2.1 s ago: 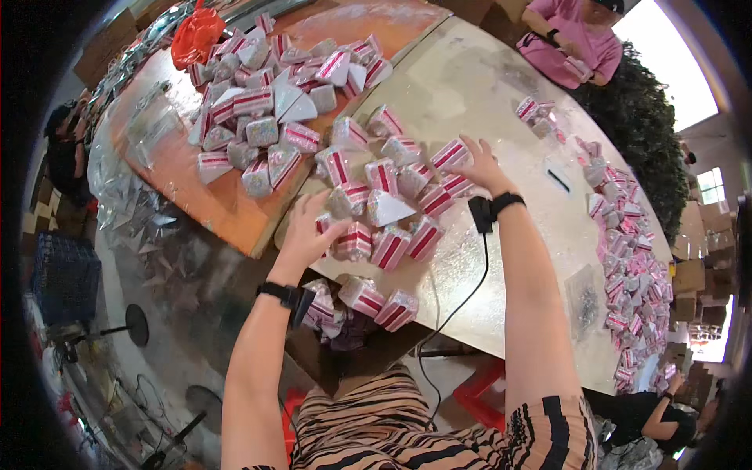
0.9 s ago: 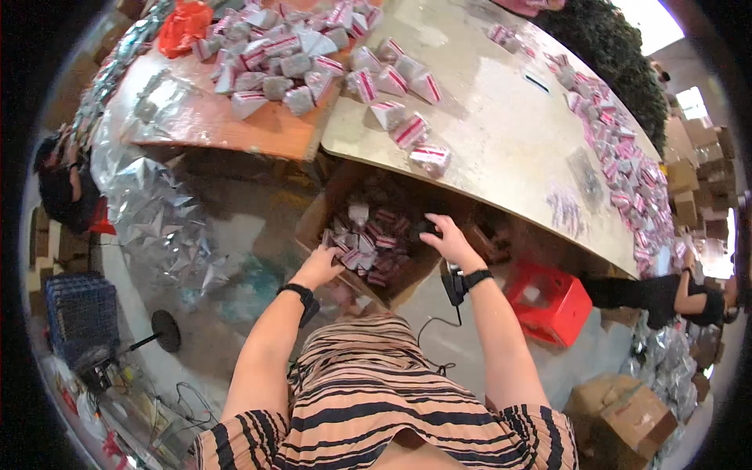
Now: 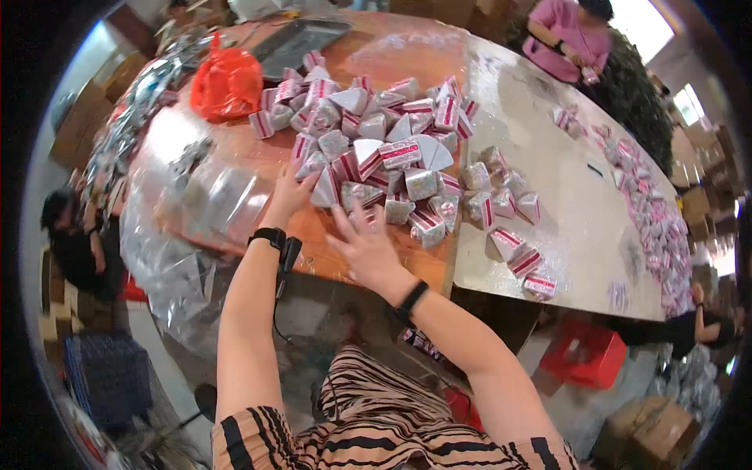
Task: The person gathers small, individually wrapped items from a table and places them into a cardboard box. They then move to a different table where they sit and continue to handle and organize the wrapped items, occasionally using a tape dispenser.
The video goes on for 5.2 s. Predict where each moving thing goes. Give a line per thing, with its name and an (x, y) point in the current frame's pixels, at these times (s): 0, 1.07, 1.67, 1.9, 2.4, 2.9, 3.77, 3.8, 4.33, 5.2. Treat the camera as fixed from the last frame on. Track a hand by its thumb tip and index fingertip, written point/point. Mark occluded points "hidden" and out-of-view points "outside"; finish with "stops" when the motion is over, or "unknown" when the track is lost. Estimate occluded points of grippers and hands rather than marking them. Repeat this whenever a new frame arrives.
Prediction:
bunch of wrapped cake-slice ornaments: (370, 141) (430, 177) (397, 142) (397, 142) (382, 151) (395, 155) (454, 187) (457, 190) (463, 196) (485, 214)
left hand: (316, 183)/(303, 162) (436, 228)/(419, 202) (481, 310)/(486, 281) (434, 232)/(433, 198) (277, 115)/(259, 104) (307, 138)/(306, 117) (394, 214)/(397, 169) (399, 219)/(403, 174) (444, 256)/(451, 213) (489, 207)/(502, 164)
right hand: (347, 265)/(331, 235) (497, 255)/(520, 235) (513, 321)/(532, 305) (518, 318)/(537, 303) (315, 182)/(313, 141) (326, 165)/(329, 130) (429, 233)/(450, 199) (436, 239)/(457, 206) (502, 274)/(520, 255) (529, 191)/(542, 188)

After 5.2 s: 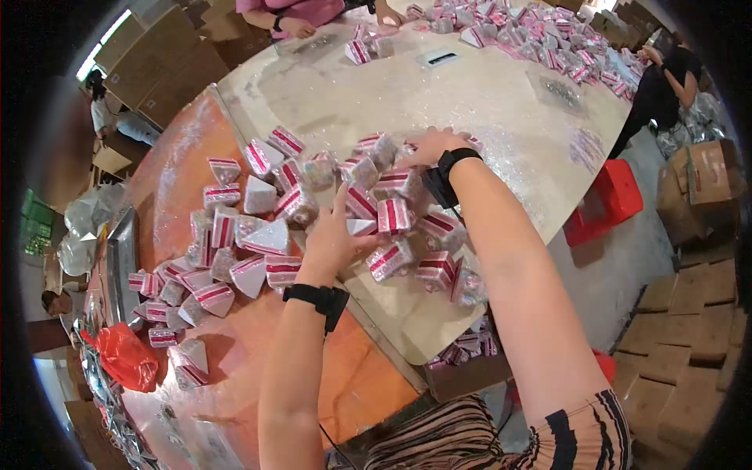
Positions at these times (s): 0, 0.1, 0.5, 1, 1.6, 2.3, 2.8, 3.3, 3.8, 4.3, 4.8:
bunch of wrapped cake-slice ornaments: (394, 211) (411, 234) (487, 293) hidden hidden hidden (472, 348) stops
wrapped cake-slice ornament: hidden hidden hidden (280, 341) (280, 341) (280, 341) (280, 341) (280, 341) (274, 349) (398, 324) hidden
left hand: (379, 243)/(343, 184) (400, 246)/(365, 187) (484, 325)/(459, 265) (202, 310)/(190, 302) (209, 369)/(174, 352) (213, 324)/(175, 296) (275, 322)/(229, 281) (384, 318)/(360, 276) (263, 359)/(230, 339) (396, 347)/(378, 323) (202, 305)/(168, 300)
right hand: (400, 170)/(412, 143) (409, 181)/(416, 151) (494, 264)/(493, 229) (383, 272)/(374, 213) (144, 322)/(128, 295) (204, 276)/(212, 255) (284, 288)/(290, 257) (411, 291)/(417, 265) (445, 253)/(460, 213) (464, 348)/(468, 317) (418, 337)/(397, 283)

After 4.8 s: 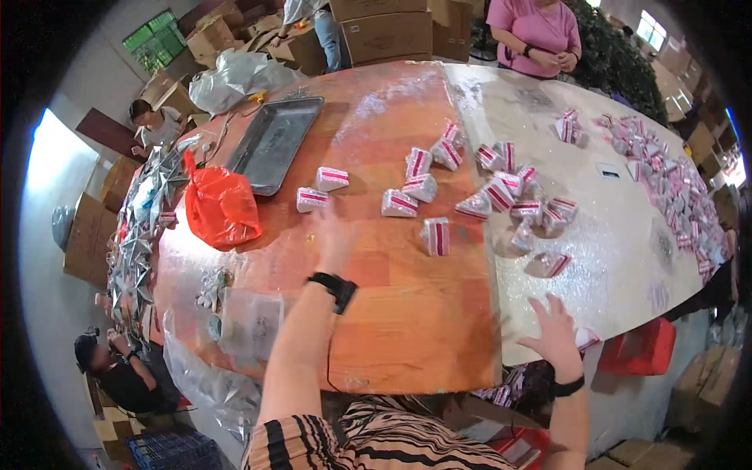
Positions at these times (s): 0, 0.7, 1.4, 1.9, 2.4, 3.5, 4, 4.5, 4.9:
wrapped cake-slice ornament: (311, 200) (364, 203) (423, 238) (491, 297) hidden hidden hidden hidden hidden
wrapped cake-slice ornament: (331, 179) (331, 179) (424, 204) (497, 261) hidden hidden hidden hidden hidden
left hand: (361, 223)/(329, 197) (364, 207)/(356, 177) (434, 233)/(426, 196) (497, 295)/(501, 258) (476, 308)/(482, 293) (395, 292)/(383, 273) (389, 286)/(378, 268) (386, 274)/(375, 257) (485, 302)/(482, 269)
right hand: (524, 343)/(536, 302) (423, 218)/(423, 196) (515, 193)/(524, 183) (541, 297)/(559, 278) (612, 286)/(624, 279) (421, 165)/(437, 140) (487, 226)/(498, 205) (520, 314)/(542, 299) (606, 304)/(619, 302)

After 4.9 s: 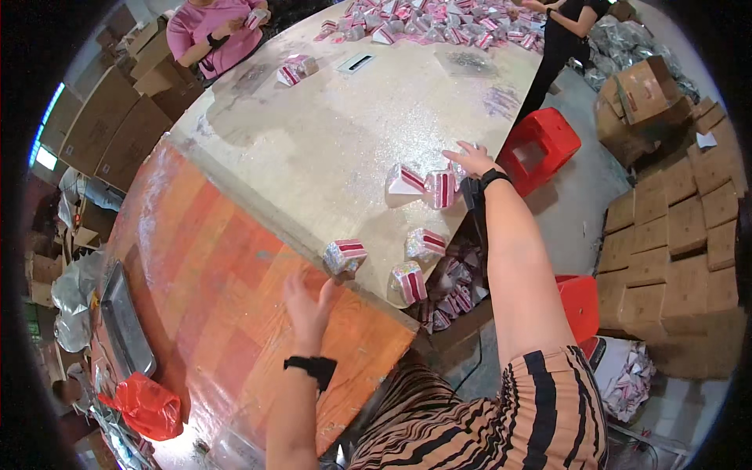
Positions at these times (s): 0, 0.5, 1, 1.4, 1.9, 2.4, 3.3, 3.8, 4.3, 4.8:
open brown cardboard box: (454, 294) (454, 294) (454, 294) (454, 294) (454, 294) (451, 268) (435, 262) stops
large black pedestal fan: hidden hidden (605, 467) (605, 467) (605, 467) (605, 467) (605, 467) (605, 467) (614, 452) (613, 436)
left hand: (331, 284)/(300, 265) (424, 270)/(397, 239) (382, 327)/(376, 295) (375, 330)/(369, 296) (369, 327)/(361, 290) (368, 318)/(351, 287) (355, 307)/(340, 283) (380, 311)/(378, 297) (495, 386)/(497, 375) (523, 386)/(525, 374)
right hand: (443, 160)/(457, 143) (412, 222)/(409, 196) (348, 193)/(340, 170) (424, 247)/(427, 226) (456, 348)/(460, 354) (452, 321)/(451, 333) (473, 378)/(472, 379) (506, 433)/(502, 438) (552, 434)/(552, 444) (555, 430)/(554, 430)

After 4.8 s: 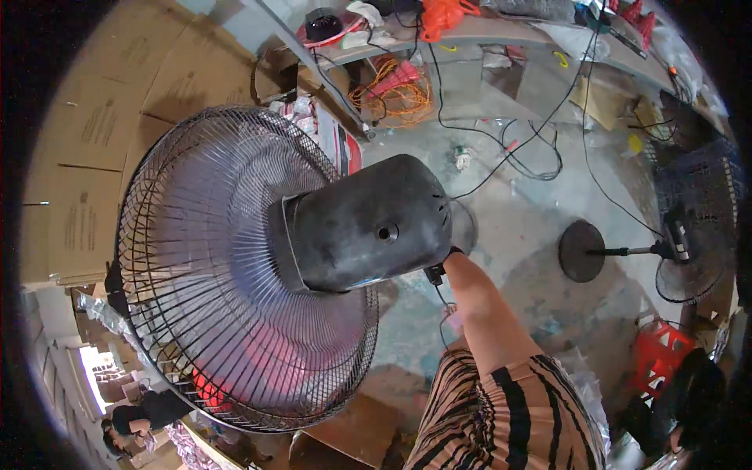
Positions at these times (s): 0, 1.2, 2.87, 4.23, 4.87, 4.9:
open brown cardboard box: (341, 437) (341, 437) (341, 437) (356, 440) (336, 444) (330, 443)
large black pedestal fan: (317, 247) (516, 325) (526, 385) (570, 447) stops
left hand: (355, 443)/(347, 441) outside outside (396, 466)/(413, 468) outside/(369, 469) outside/(366, 468)
right hand: (411, 225)/(414, 219) (500, 299)/(503, 291) (421, 312)/(424, 310) (338, 433)/(348, 425) (310, 424)/(315, 420) (305, 423)/(310, 419)

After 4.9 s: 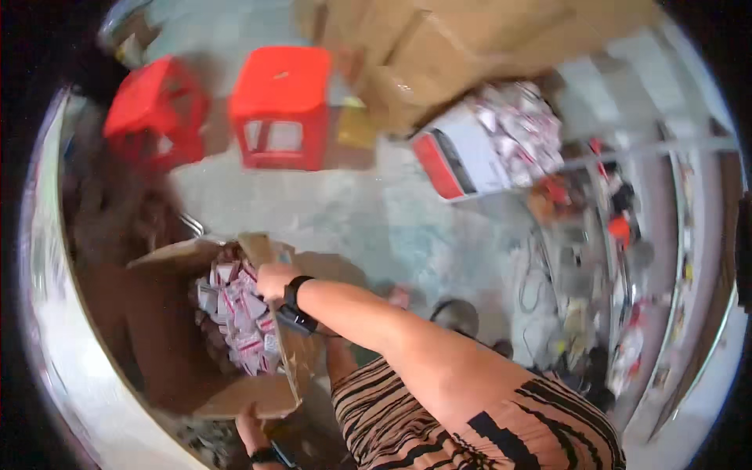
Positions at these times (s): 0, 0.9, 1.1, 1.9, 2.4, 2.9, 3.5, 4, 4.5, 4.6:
open brown cardboard box: (214, 325) (433, 267) (462, 264) (528, 234) stops
large black pedestal fan: (461, 323) (461, 323) (461, 323) (461, 323) (461, 323) (461, 323) (461, 323) outside (481, 453) (484, 446)
left hand: (249, 404)/(253, 400) (416, 344)/(415, 353) (482, 335)/(479, 344) (294, 244)/(289, 244) (303, 217)/(301, 224) (319, 216)/(310, 219) (443, 121)/(432, 122) (477, 108)/(458, 100) (461, 87)/(447, 83) (459, 76)/(446, 74)
right hand: (266, 287)/(269, 287) (526, 274)/(526, 281) (550, 267)/(551, 271) (502, 333)/(500, 334) (546, 338)/(542, 338) (503, 342)/(503, 344) (463, 377)/(461, 387) (485, 373)/(480, 374) (480, 341)/(475, 340) (484, 335)/(476, 334)

